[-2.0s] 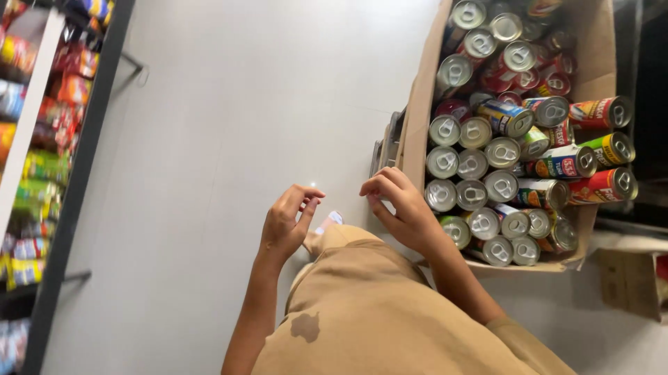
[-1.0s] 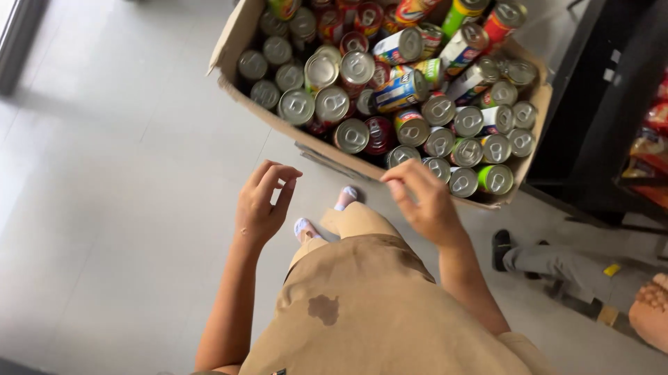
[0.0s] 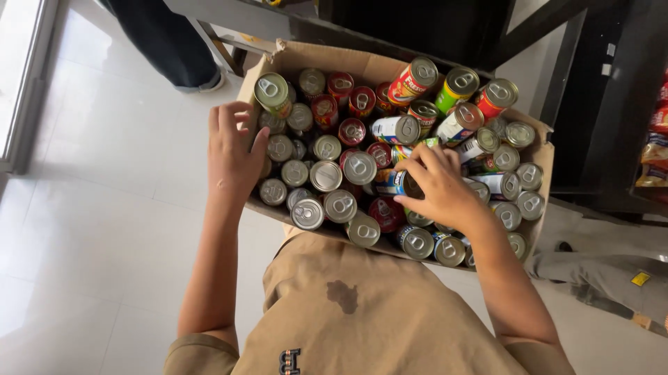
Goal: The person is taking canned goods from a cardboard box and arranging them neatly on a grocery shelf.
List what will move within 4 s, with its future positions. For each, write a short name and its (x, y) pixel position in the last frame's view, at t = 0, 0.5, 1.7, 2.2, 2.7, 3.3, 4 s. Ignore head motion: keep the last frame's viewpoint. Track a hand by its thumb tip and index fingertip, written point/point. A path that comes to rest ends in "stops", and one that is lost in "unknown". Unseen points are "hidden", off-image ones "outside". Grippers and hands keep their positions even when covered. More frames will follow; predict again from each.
light green sardine can: (273, 95) (277, 105) (349, 180) (353, 223) (329, 217) (320, 212) (317, 224)
light green sardine can: (420, 150) hidden (452, 197) (402, 227) (382, 192) (355, 171) (354, 201)
bright green can: (512, 246) (512, 246) (512, 246) (512, 246) (508, 245) (524, 255) (513, 291)
yellow and green can: (478, 226) (478, 226) (478, 226) (478, 226) (478, 226) (478, 226) (511, 228)
left hand: (267, 132)/(248, 106) (294, 114)/(279, 72) (389, 194)/(379, 172) (407, 259)/(417, 203) (386, 206)/(390, 168) (339, 175)/(358, 155) (340, 203)/(357, 175)
right hand: (396, 203)/(398, 172) (395, 142)/(401, 109) (488, 196)/(474, 150) (412, 250)/(415, 220) (502, 242)/(533, 221) (563, 242)/(559, 233) (516, 249)/(543, 239)

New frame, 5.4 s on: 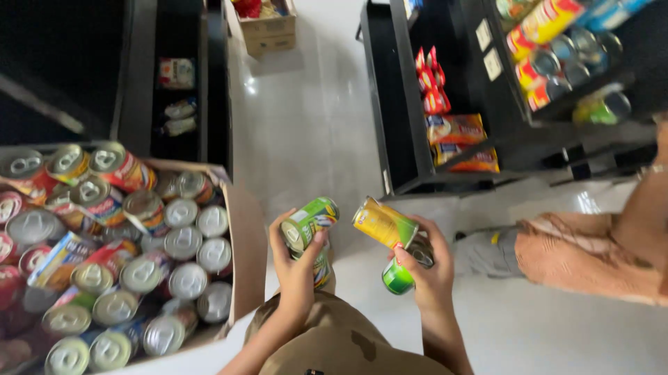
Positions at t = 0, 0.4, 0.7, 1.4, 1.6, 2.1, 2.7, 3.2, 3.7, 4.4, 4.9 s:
light green sardine can: (317, 268) (295, 120) (305, 30) outside outside outside outside outside outside outside hidden
light green sardine can: (309, 223) (289, 57) outside outside outside outside outside outside outside outside outside
bright green can: (403, 272) (377, 111) (383, 33) outside outside outside outside outside outside outside outside
yellow and green can: (386, 224) (345, 70) outside outside outside outside outside outside outside outside outside
left hand: (320, 235)/(296, 213) (300, 106)/(272, 90) (322, 51)/(301, 36) outside outside outside outside outside outside outside outside
right hand: (398, 248)/(407, 219) (362, 103)/(363, 73) (366, 32)/(368, 0) outside outside outside outside outside outside outside outside

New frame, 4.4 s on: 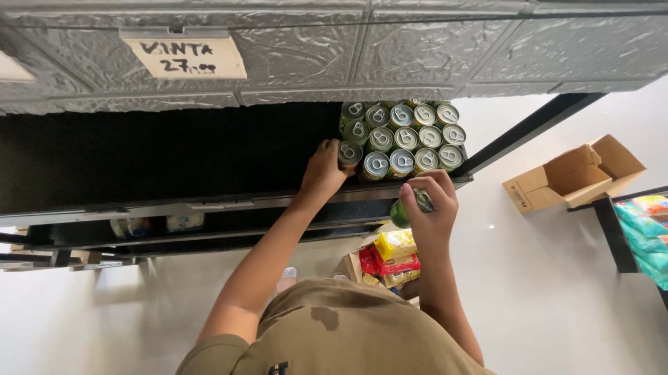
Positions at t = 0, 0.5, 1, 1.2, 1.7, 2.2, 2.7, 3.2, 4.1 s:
bright green can: (409, 207) (384, 208) (358, 171) (348, 157) (356, 156) (353, 144) (356, 151) (355, 154) (348, 157)
yellow and green can: (349, 156) (355, 143) (355, 130) (355, 130) (355, 130) (355, 130) (355, 130) (355, 130) hidden
left hand: (351, 172)/(339, 145) (356, 156)/(340, 142) (333, 157)/(328, 142) (324, 166)/(323, 152) (359, 169)/(346, 140) (350, 152)/(348, 127) (349, 109)/(328, 95) (354, 88)/(342, 74) (290, 256)/(284, 241)
right hand: (402, 186)/(408, 184) (379, 207)/(387, 189) (347, 173)/(355, 149) (339, 164)/(345, 142) (360, 167)/(359, 148) (358, 162)/(361, 139) (362, 168)/(361, 142) (364, 172)/(363, 146) (341, 205)/(337, 184)

